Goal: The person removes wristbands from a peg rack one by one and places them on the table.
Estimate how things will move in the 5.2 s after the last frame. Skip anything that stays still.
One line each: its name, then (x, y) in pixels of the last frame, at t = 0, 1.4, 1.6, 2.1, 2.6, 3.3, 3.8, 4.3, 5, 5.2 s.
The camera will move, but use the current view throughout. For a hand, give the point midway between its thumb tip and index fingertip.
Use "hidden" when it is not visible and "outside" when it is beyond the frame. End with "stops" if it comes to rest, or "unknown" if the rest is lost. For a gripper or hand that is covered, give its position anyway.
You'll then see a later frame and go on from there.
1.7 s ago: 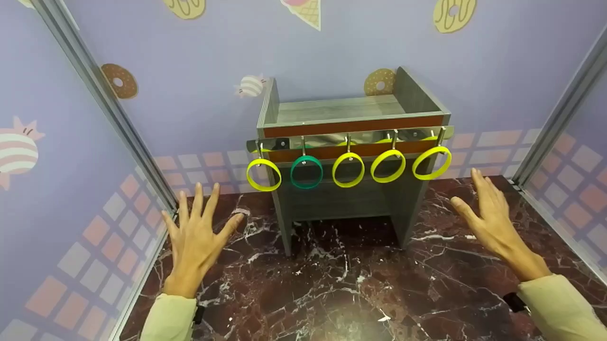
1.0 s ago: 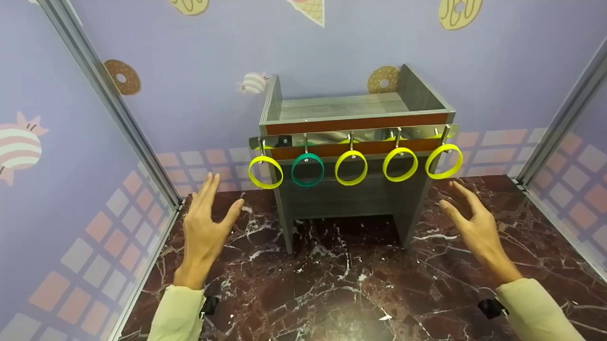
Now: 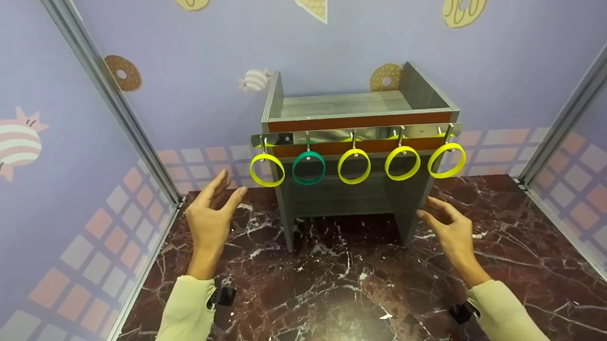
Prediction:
yellow wristband: (267, 170) (268, 171) (268, 170) (260, 164) (256, 194) (269, 242) (272, 254) (274, 255) stops
left hand: (232, 176) (253, 169) (252, 167) (242, 162) (236, 193) (253, 237) (257, 248) (259, 253) (258, 248) (260, 239)

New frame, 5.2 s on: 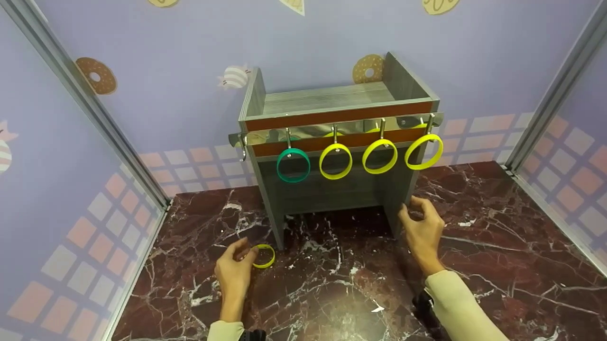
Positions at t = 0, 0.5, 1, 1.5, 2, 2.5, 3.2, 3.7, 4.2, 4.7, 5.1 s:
green wristband: (293, 166) (293, 166) (293, 166) (293, 166) (295, 168) (293, 165) (271, 191) (256, 215) (245, 231) (236, 243) (237, 251)
left hand: (249, 239) (254, 213) (266, 186) (276, 171) (279, 166) (275, 161) (252, 187) (239, 211) (229, 227) (223, 240) (222, 248)

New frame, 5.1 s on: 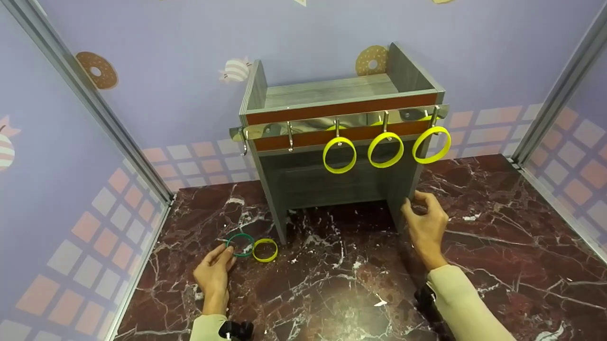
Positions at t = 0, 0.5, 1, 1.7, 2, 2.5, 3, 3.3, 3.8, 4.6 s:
left hand: (225, 242) (224, 246) (226, 248) (255, 212) (266, 202) (272, 193) (272, 195) stops

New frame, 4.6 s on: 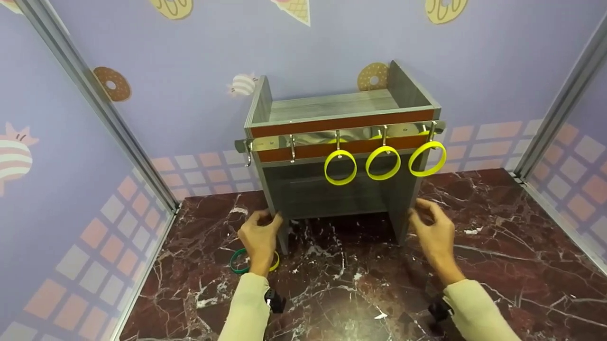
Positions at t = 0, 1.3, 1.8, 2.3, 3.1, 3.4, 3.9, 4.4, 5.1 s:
yellow wristband: (428, 158) (433, 153) (446, 158) (449, 179) (432, 220) (430, 231) (421, 245) (419, 248) (417, 250)
right hand: (410, 200) (447, 146) (460, 152) (463, 171) (440, 212) (437, 222) (428, 232) (424, 237) (427, 220)

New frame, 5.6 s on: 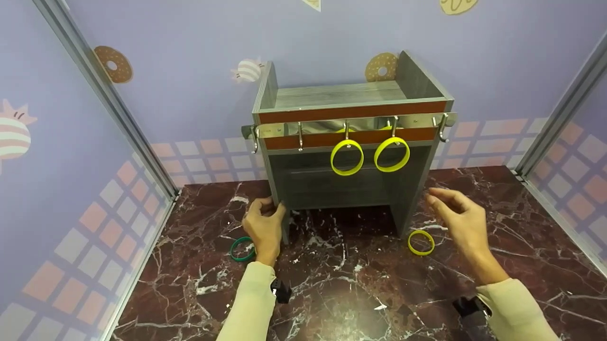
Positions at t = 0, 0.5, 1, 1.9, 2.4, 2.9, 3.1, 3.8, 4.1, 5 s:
yellow wristband: (392, 154) (392, 154) (392, 154) (393, 156) (394, 156) (399, 154) (403, 157) (421, 174) (428, 180) (446, 203)
right hand: (427, 191) (415, 170) (406, 160) (404, 155) (407, 153) (412, 152) (416, 155) (433, 173) (441, 178) (457, 200)

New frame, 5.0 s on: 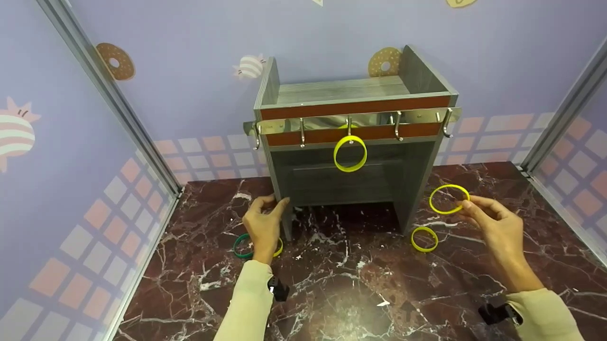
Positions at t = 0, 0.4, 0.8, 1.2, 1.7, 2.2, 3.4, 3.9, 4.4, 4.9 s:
yellow wristband: (450, 199) (457, 211) (457, 224) (454, 231) (450, 235) stops
right hand: (461, 196) (464, 209) (464, 219) (461, 226) (455, 232) (458, 236) (435, 201) (408, 193) (386, 178) (370, 167)

